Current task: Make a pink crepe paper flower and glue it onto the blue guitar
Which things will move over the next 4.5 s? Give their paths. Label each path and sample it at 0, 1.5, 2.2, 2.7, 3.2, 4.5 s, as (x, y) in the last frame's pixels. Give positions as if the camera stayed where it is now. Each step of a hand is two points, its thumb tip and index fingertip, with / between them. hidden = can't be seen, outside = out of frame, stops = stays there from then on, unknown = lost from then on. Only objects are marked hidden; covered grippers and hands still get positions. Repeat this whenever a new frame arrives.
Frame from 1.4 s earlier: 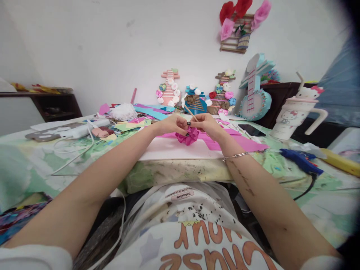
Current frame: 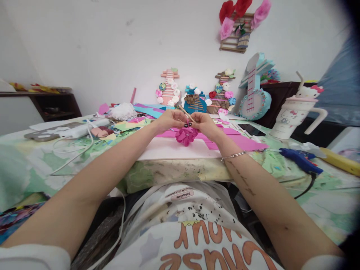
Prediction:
pink crepe paper flower: (186, 136) (187, 134) (190, 131) (190, 130) (190, 127) (186, 132)
thin wooden stick: (188, 116) (191, 114) (194, 109) (194, 108) (197, 106) (193, 109)
right hand: (188, 125)/(190, 122) (186, 122)/(191, 122) (190, 119)/(193, 121) (192, 118)/(195, 119) (194, 116)/(197, 117) (186, 119)/(191, 119)

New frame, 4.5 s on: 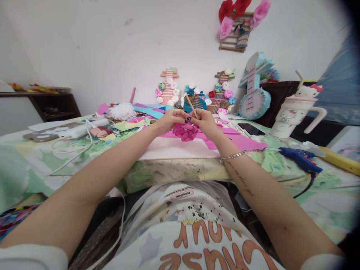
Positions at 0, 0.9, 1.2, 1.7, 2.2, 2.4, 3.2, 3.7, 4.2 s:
thin wooden stick: (193, 109) (192, 111) (204, 107) (202, 106) (193, 118) (183, 116) (182, 118) (188, 118) (187, 119)
right hand: (185, 118)/(190, 118) (188, 125)/(189, 121) (201, 105)/(197, 109) (205, 107)/(197, 103) (197, 119)/(189, 114) (195, 119)/(190, 119) (193, 119)/(183, 117) (193, 120)/(186, 119) (192, 119)/(187, 121)

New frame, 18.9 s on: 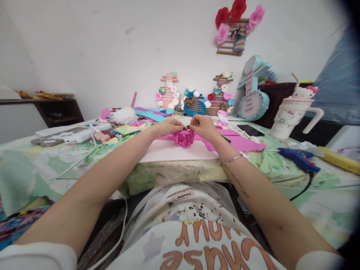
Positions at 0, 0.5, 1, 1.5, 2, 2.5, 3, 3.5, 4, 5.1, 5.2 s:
pink crepe paper flower: (184, 138) (183, 137) (184, 137) (185, 137) (185, 135) (184, 134) (182, 132) (180, 131) (180, 130) (187, 126) (187, 126)
thin wooden stick: (187, 127) (188, 126) (188, 126) (187, 127) (188, 125) (188, 125) (188, 125) (187, 125) (187, 124) (192, 101) (191, 101)
left hand: (186, 131)/(185, 132) (186, 129)/(186, 130) (187, 130)/(187, 131) (185, 132)/(188, 128) (182, 128)/(188, 126) (183, 130)/(187, 125) (183, 129)/(184, 124) (183, 131)/(184, 124) (180, 130)/(182, 124) (180, 127)/(181, 119) (179, 128)/(180, 120)

